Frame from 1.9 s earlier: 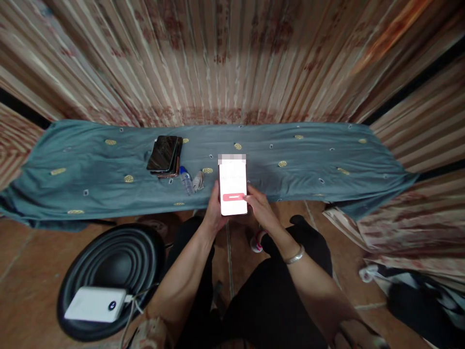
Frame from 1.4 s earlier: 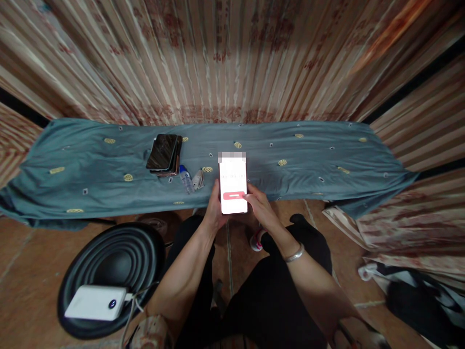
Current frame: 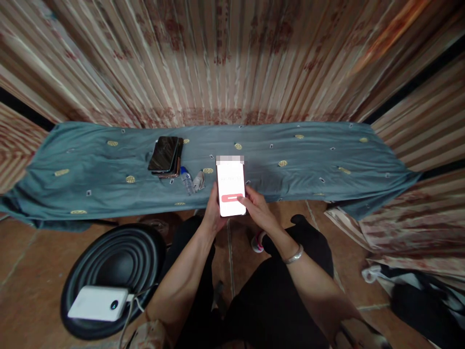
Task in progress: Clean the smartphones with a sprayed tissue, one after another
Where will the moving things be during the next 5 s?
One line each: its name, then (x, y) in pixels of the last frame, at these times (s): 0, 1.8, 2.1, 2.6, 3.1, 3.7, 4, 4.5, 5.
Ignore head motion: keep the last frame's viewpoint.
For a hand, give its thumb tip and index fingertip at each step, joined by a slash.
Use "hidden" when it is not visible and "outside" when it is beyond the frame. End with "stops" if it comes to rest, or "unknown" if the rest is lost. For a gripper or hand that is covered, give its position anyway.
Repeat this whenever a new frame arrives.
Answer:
smartphone with white and red app screen: (231, 186) (222, 189) (219, 187) (215, 188) (233, 193) (316, 179) (342, 164) (352, 157) (355, 157)
left hand: (217, 183)/(236, 179) (204, 187)/(233, 185) (202, 185)/(228, 180) (199, 184)/(223, 182) (219, 188)/(237, 189) (257, 205)/(256, 202) (253, 206)/(253, 201) (246, 207)/(246, 202) (244, 210)/(247, 202)
right hand: (237, 197)/(233, 194) (307, 226)/(307, 223) (246, 217)/(255, 191) (205, 217)/(233, 189) (224, 215)/(248, 190) (309, 192)/(330, 183) (333, 173)/(358, 166) (344, 168)/(371, 165) (331, 164)/(356, 157)

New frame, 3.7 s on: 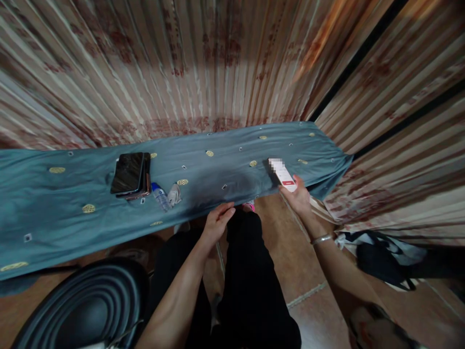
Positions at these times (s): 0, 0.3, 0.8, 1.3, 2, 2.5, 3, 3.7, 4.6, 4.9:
smartphone with white and red app screen: (283, 174) (300, 158) (306, 151) stops
clear spray bottle with blue top: (161, 196) (161, 196) (161, 196) (161, 196) (161, 196) (167, 191) (176, 183) (198, 172) (207, 178) (213, 177)
white tissue: (174, 195) (174, 195) (174, 195) (174, 195) (174, 198) (184, 181) (187, 177) hidden (196, 178) (196, 181)
left hand: (236, 209)/(235, 205) (232, 210)/(232, 206) (226, 212)/(226, 207) (225, 215)/(226, 208) (172, 210)/(167, 203) (176, 199)/(165, 186) (183, 192)/(170, 180) (200, 181)/(195, 168) (196, 187)/(194, 175) (193, 177)/(193, 172)
right hand: (279, 186)/(293, 176) (295, 167)/(311, 158) (302, 162)/(320, 156) (291, 159)/(308, 151) (173, 201)/(168, 186) (185, 175)/(183, 178) (186, 172)/(185, 174) (192, 164)/(192, 169) (201, 184)/(202, 174) (199, 178)/(202, 176)

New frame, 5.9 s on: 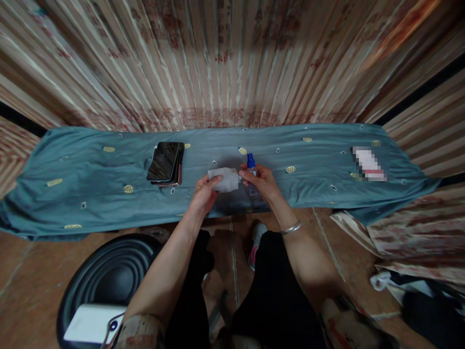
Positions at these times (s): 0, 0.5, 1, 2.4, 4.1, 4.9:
clear spray bottle with blue top: (252, 174) (249, 172) (249, 175) (246, 176) (233, 183) (235, 185)
left hand: (225, 177)/(223, 173) (225, 176)/(227, 176) (220, 173)/(219, 174) (213, 172)/(214, 168) (210, 170)/(219, 170) (212, 171)/(223, 173)
right hand: (237, 173)/(240, 168) (236, 174)/(238, 168) (247, 178)/(245, 165) (242, 162)/(224, 163) (226, 187)/(221, 169) (228, 192)/(223, 174)

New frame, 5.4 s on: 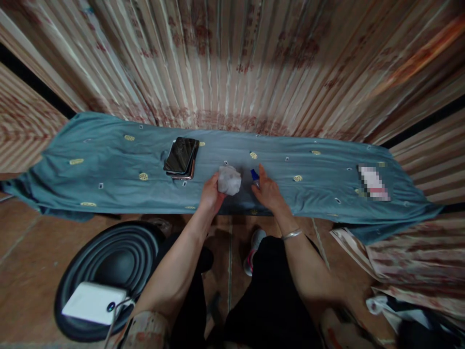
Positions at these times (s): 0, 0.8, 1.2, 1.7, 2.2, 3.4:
black smartphone with cracked screen: (180, 155) (180, 155) (181, 154) (192, 156) (205, 159) (240, 191)
left hand: (217, 173)/(226, 172) (209, 176)/(205, 170) (189, 170)/(163, 153) unknown
right hand: (253, 186)/(258, 164) (229, 172)/(226, 172) (233, 174)/(228, 173) (236, 173)/(229, 173) (242, 168)/(238, 167) unknown

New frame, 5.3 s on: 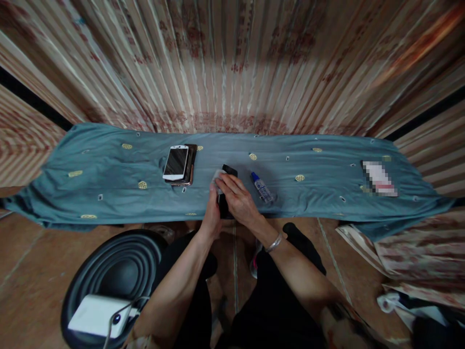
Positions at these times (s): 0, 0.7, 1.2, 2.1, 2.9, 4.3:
white tissue: (217, 179) (231, 171) (230, 172) (216, 189) (215, 177) (214, 195)
black smartphone with cracked screen: hidden (228, 193) (226, 191) (221, 185) (223, 192) (208, 184)
right hand: (225, 191)/(215, 180) (237, 180)/(228, 164) (237, 183)/(229, 168) (227, 203)/(212, 191) (223, 188)/(214, 176) (223, 204)/(212, 192)

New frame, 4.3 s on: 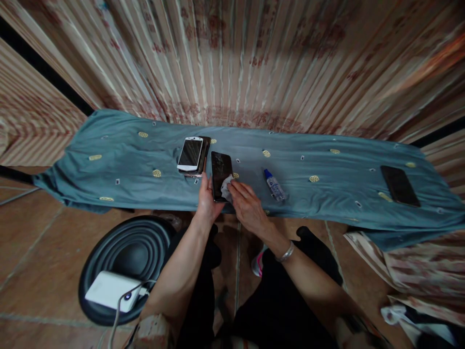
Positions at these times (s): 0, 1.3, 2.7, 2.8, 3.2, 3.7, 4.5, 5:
white tissue: (227, 188) (217, 189) (226, 185) (228, 181) (236, 169) (239, 166) (246, 167) (243, 170)
black smartphone with cracked screen: (222, 176) (223, 175) (232, 179) (235, 182) (240, 190) (239, 188) (241, 187) (238, 183)
left hand: (205, 170)/(224, 169) (200, 172)/(220, 169) (212, 176)/(230, 178) (217, 177)/(234, 176) (229, 180)/(244, 174) (228, 178)/(242, 171) (230, 179)/(244, 174) (222, 177)/(241, 172)
right hand: (235, 198)/(225, 185) (222, 200)/(215, 189) (231, 193)/(221, 184) (233, 190)/(224, 179) (240, 177)/(234, 165) (243, 176)/(236, 165) (252, 176)/(245, 163) (249, 178)/(243, 168)

